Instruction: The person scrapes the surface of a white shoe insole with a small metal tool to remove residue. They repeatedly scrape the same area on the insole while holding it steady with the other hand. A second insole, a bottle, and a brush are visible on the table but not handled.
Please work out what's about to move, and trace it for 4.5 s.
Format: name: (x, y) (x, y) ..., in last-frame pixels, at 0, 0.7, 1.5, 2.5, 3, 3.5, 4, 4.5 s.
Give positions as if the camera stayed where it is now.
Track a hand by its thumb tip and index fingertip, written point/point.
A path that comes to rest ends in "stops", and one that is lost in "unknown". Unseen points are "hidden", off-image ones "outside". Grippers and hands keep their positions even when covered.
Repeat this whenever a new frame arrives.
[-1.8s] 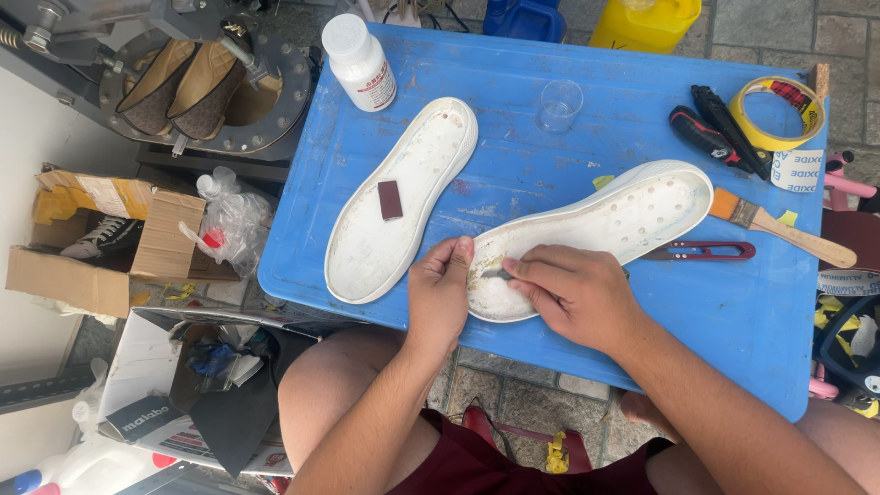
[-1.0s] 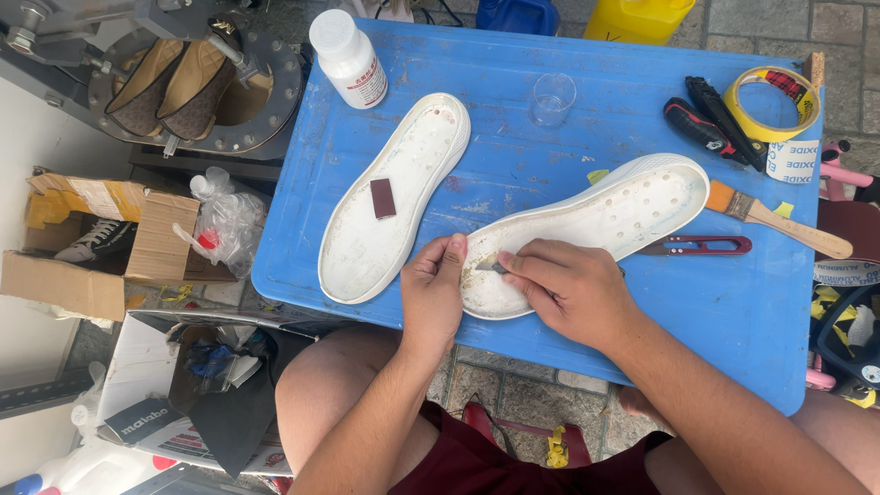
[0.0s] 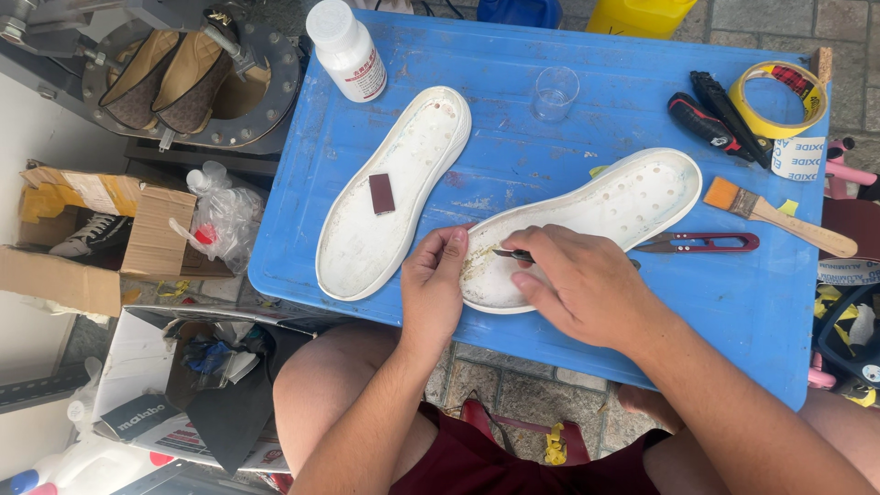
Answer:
right hand: (519, 279)/(516, 249) (519, 281)/(490, 259) (520, 279)/(485, 262) (508, 273)/(501, 256) (509, 270)/(502, 255) (517, 272)/(483, 255) (514, 270)/(495, 252) (518, 270)/(491, 255)

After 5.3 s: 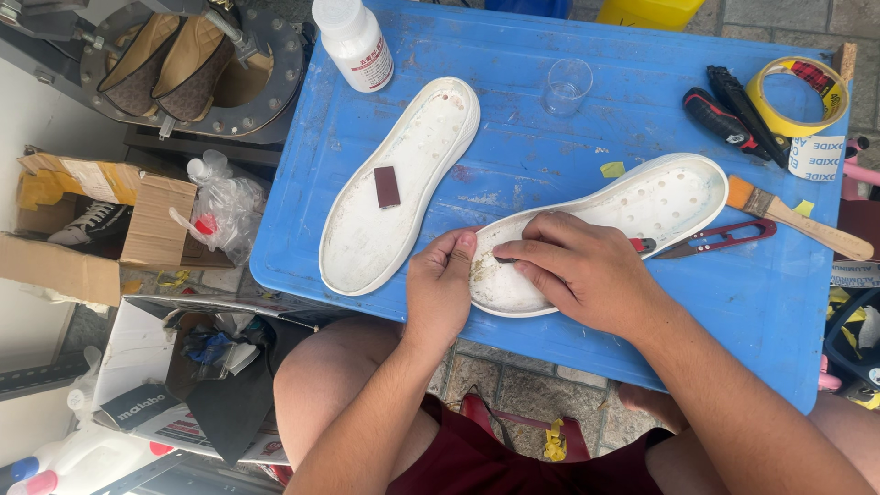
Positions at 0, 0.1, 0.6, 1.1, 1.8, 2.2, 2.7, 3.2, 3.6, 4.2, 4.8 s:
white shoe insole: (602, 216) (603, 216) (605, 216) (604, 216) (605, 218) (599, 212) (583, 209) stops
black and red utility knife: (575, 253) (575, 253) (575, 253) (577, 253) (574, 252) (575, 246) (553, 267) (534, 269) (539, 271) (535, 275) (535, 282)
left hand: (469, 233)/(487, 233) (471, 234)/(487, 232) (469, 233)/(487, 233) (470, 233)/(486, 232) (470, 231)/(486, 231) (469, 230)/(484, 225) (454, 222)/(470, 246) (450, 226)/(470, 245) (453, 227)/(474, 239) (455, 225)/(470, 251) (454, 226)/(470, 254)
right hand: (521, 269)/(500, 253) (522, 270)/(499, 253) (530, 269)/(500, 251) (523, 270)/(513, 257) (524, 266)/(511, 252) (526, 259)/(518, 238) (526, 270)/(510, 244) (500, 267)/(491, 241) (503, 269)/(496, 243) (498, 268)/(492, 244) (498, 272)/(490, 251)

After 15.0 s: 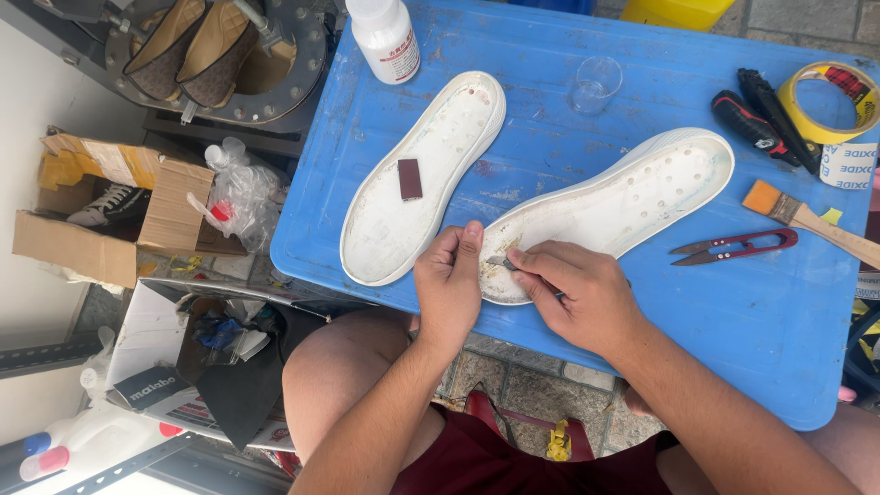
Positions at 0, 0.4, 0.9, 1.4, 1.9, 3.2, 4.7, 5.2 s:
black and red utility knife: (555, 276) (552, 279) (554, 275) (555, 273) (555, 276) (554, 276) (693, 301) (696, 303)
left hand: (475, 227)/(487, 252) (476, 226)/(485, 253) (476, 225)/(487, 252) (475, 226)/(487, 253) (476, 226)/(487, 253) (474, 223)/(488, 247) (483, 260)/(476, 246) (464, 240)/(463, 246)
right hand: (517, 275)/(508, 256) (518, 270)/(511, 252) (518, 266)/(512, 250) (517, 270)/(510, 253) (520, 270)/(513, 251) (516, 275)/(507, 261) (632, 304)/(613, 247) (640, 307)/(617, 249)

